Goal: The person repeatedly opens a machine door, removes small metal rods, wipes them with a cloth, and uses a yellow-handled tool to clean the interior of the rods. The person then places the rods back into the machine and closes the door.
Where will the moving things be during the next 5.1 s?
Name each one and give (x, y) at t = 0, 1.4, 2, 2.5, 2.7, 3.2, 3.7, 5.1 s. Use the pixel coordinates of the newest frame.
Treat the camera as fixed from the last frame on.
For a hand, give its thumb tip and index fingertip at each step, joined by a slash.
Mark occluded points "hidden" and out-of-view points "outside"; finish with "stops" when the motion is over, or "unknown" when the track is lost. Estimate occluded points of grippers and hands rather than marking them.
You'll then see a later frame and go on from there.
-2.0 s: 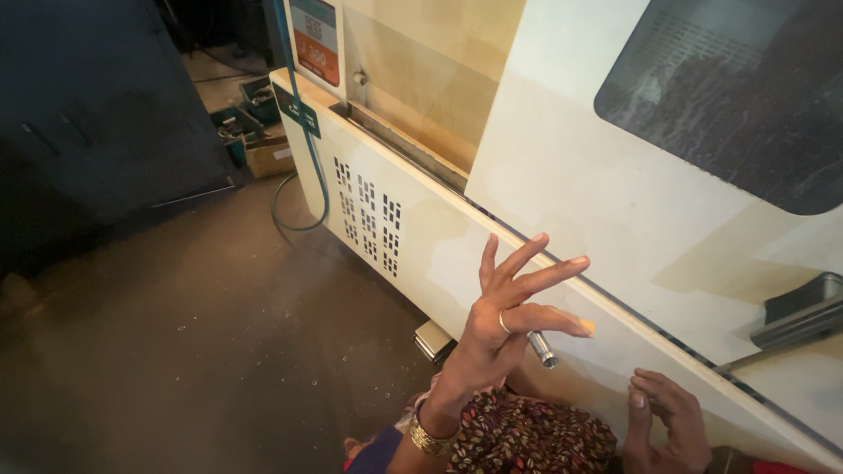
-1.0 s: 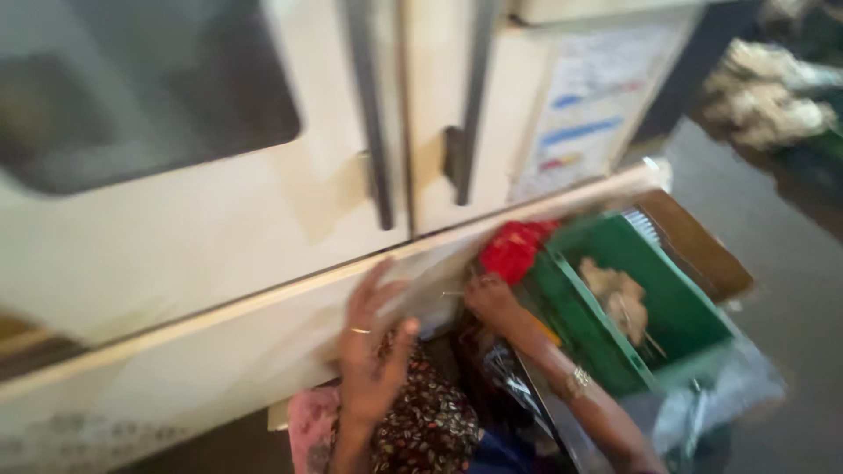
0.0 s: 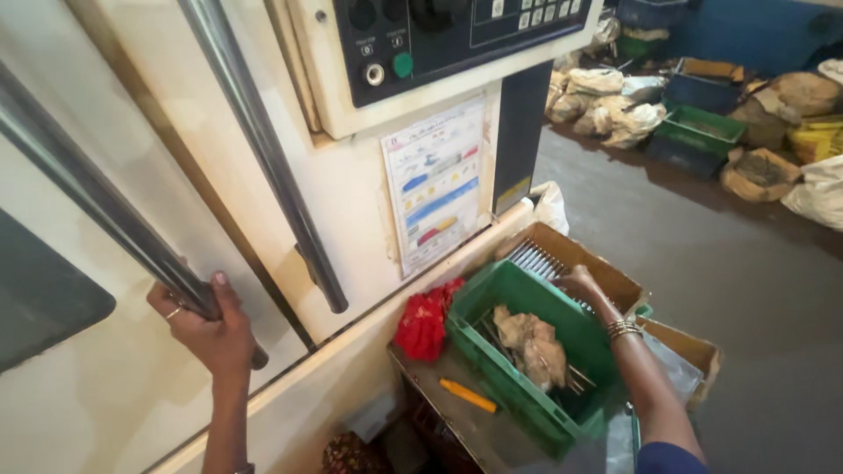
red floral cloth: (424, 324) (410, 324) (415, 319) (399, 340) (386, 352) (357, 374) stops
beige wiping rag: (532, 346) (532, 346) (532, 346) (532, 346) (532, 346) (532, 346) (532, 346) (492, 310)
left hand: (219, 274)/(181, 272) (223, 282)/(204, 272) (220, 284)/(200, 275) (227, 283)/(207, 282) (226, 285)/(206, 280) (231, 282)/(210, 279) (231, 284)/(208, 278) (223, 289)/(199, 284)
right hand: (542, 278)/(559, 284) (399, 360)/(405, 320) (404, 333)/(405, 315) (415, 335)/(417, 336) (407, 330)/(412, 339) (417, 404)/(405, 392) (437, 370)/(442, 367) (500, 304)/(507, 280)

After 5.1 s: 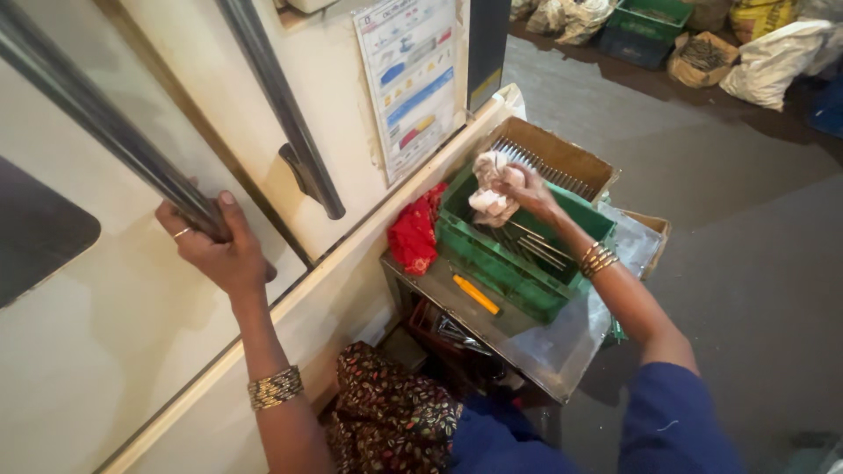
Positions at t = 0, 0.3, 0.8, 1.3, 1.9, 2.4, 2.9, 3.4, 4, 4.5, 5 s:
grey hollow metal rod: hidden hidden hidden hidden (487, 225) (452, 247) (433, 249) (424, 269) (414, 295) (411, 346) (396, 335)
beige wiping rag: (495, 188) (485, 206) (485, 206) (485, 206) (485, 206) (485, 206) (486, 203) (384, 292) (407, 230) (377, 311) (407, 338)
left hand: (224, 192)/(196, 191) (221, 195)/(191, 192) (218, 189)/(191, 189) (223, 189)/(195, 183) (228, 210)/(159, 208) (421, 277)/(459, 283) (425, 282)/(445, 305) (450, 307)/(453, 318) (403, 344)/(418, 366) (408, 359)/(401, 356) (413, 313)/(417, 289)
right hand: (493, 192)/(496, 170) (511, 215)/(515, 196) (513, 258)/(509, 248) (511, 253)/(503, 249) (489, 239)/(487, 209) (458, 251)/(449, 234) (479, 232)/(477, 226) (430, 304)/(422, 287) (425, 190)/(434, 194) (413, 297)/(403, 282) (418, 340)/(413, 303)

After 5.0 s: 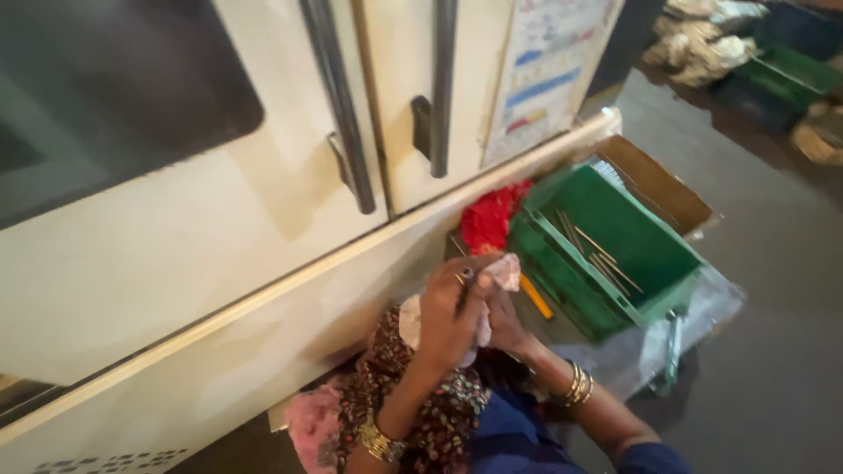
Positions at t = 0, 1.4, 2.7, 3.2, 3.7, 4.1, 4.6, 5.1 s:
grey hollow metal rod: (464, 292) (640, 276) (578, 235) (579, 233) hidden hidden hidden (131, 55)
beige wiping rag: (454, 307) (528, 330) stops
cream sliding machine door with window and bar handle: (184, 178) (184, 178) (65, 232) outside outside outside outside outside
left hand: (487, 275)/(493, 256) (485, 286)/(467, 256) (276, 108)/(201, 92) (144, 170)/(45, 169) outside outside outside outside
right hand: (463, 312)/(468, 276) (609, 298)/(612, 280) (576, 230)/(588, 238) (581, 226)/(596, 244) (517, 226)/(505, 216) (387, 235)/(376, 226) (212, 161)/(206, 159) (109, 47)/(119, 57)

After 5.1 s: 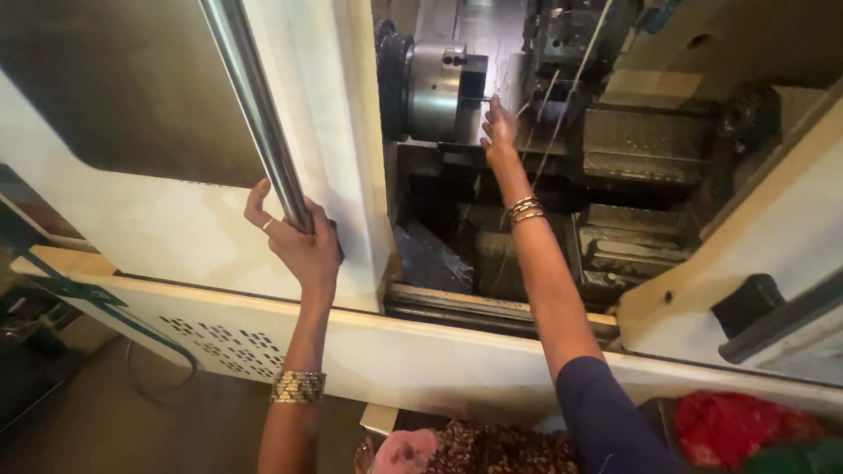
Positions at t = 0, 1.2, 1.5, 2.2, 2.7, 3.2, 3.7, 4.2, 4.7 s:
grey hollow metal rod: (514, 116) (507, 99) (505, 99) (504, 98) (511, 102) (511, 102) (511, 102) (511, 102) hidden
cream sliding machine door with window and bar handle: (191, 191) (191, 191) (191, 191) (191, 191) (191, 191) (298, 208) (315, 200) (359, 218) (453, 222)
left hand: (308, 201)/(266, 182) (309, 202)/(268, 185) (307, 201)/(267, 186) (302, 202)/(259, 185) (309, 200)/(265, 185) (301, 191)/(289, 195) (326, 207)/(301, 198) (440, 232)/(395, 198) (586, 250)/(542, 205)
right hand: (493, 99)/(491, 106) (507, 91)/(502, 100) (506, 92)/(502, 101) (506, 92)/(503, 101) (498, 106)/(504, 116) outside outside (820, 400)/outside outside

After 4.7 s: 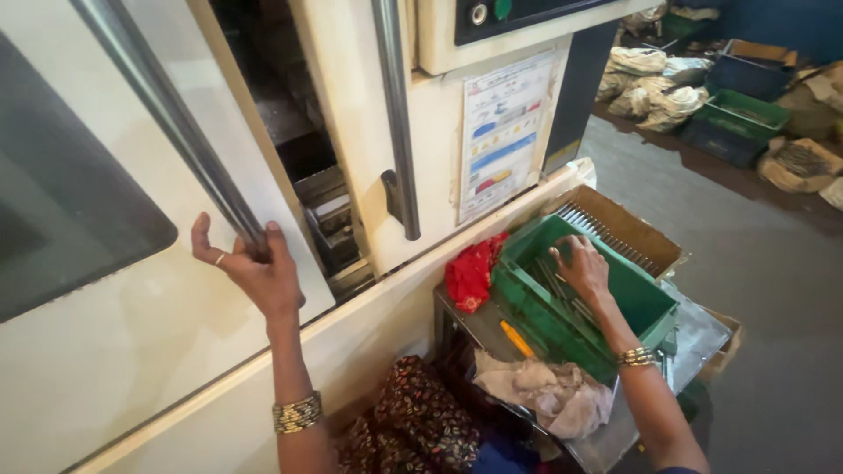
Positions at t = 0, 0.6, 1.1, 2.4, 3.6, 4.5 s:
red floral cloth: (473, 271) (473, 271) (473, 271) (407, 397) (364, 405) (365, 442)
cream sliding machine door with window and bar handle: (125, 283) (176, 240) (206, 247) (146, 306) stops
left hand: (271, 226)/(203, 217) (339, 188)/(288, 167) (354, 209)/(299, 189) (361, 383)/(320, 348) (283, 429)/(208, 407) (349, 426)/(289, 393)
right hand: (550, 253)/(560, 244) (540, 254)/(548, 247) (554, 255)/(556, 245) (411, 358)/(396, 344) (353, 341)/(318, 312) (364, 372)/(348, 366)

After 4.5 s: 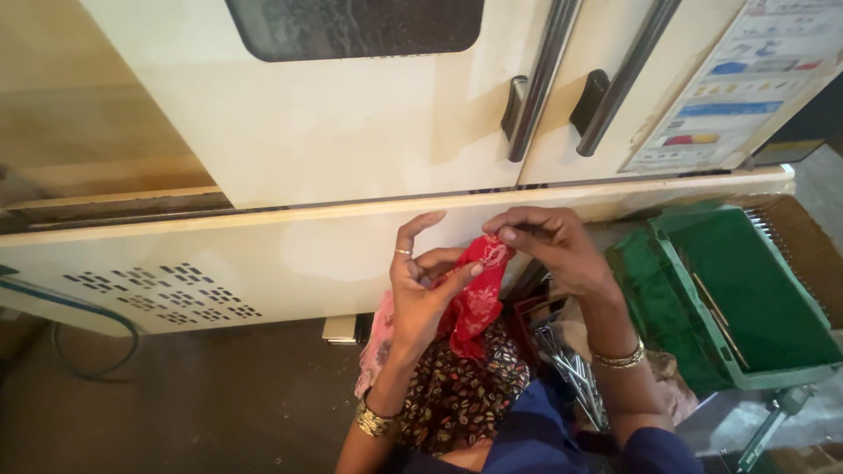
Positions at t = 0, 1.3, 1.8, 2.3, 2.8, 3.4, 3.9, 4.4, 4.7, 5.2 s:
red floral cloth: (474, 292) (436, 272) (454, 304) (432, 300) (427, 299) (490, 268) (470, 248) (475, 230) (577, 178) (552, 199)
left hand: (476, 268)/(438, 216) (336, 260)/(298, 236) (442, 269)/(403, 216) (419, 258)/(383, 220) (411, 258)/(383, 227) (419, 295)/(403, 255) (392, 214)/(357, 173) (468, 204)/(404, 151) (442, 275)/(423, 234) (375, 232)/(338, 192)
right hand: (503, 235)/(490, 224) (505, 232)/(499, 230) (469, 246)/(453, 218) (449, 277)/(442, 252) (452, 282)/(448, 256) (578, 200)/(567, 199) (588, 185)/(581, 183) (493, 154)/(488, 159) (658, 46)/(650, 64) (680, 82)/(675, 92)

